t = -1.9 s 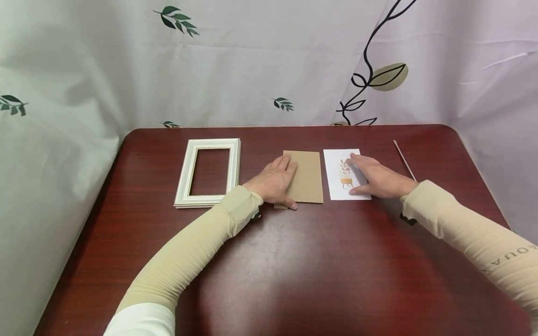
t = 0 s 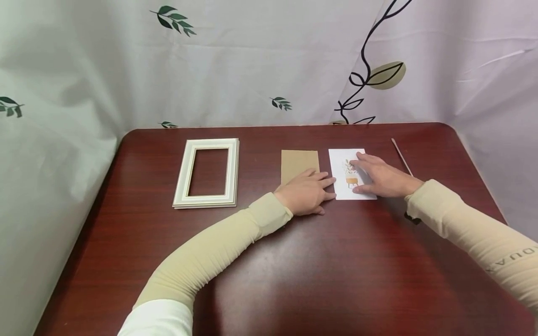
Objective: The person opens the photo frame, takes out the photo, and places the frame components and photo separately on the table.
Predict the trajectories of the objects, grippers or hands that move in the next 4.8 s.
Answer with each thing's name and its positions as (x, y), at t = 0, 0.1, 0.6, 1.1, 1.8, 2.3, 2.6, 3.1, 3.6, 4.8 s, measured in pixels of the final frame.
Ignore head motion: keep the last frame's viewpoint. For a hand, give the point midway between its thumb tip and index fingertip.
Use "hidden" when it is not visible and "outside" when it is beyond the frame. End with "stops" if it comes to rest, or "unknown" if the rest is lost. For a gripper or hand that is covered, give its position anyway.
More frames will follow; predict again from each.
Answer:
white photo with plant illustration: (351, 174) (351, 174) (352, 174) (352, 174) (352, 173) (349, 174) (345, 173) (340, 173) (334, 172) (332, 171)
left hand: (329, 207) (329, 207) (328, 207) (328, 208) (342, 178) (337, 179) (333, 179) (326, 180) (321, 180) (293, 175)

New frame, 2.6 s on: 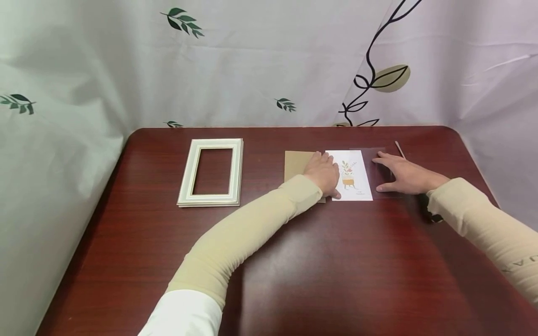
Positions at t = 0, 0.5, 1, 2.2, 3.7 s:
white photo with plant illustration: (348, 175) (343, 174) (338, 173) stops
left hand: (336, 180) (330, 181) (324, 181) (297, 176) unknown

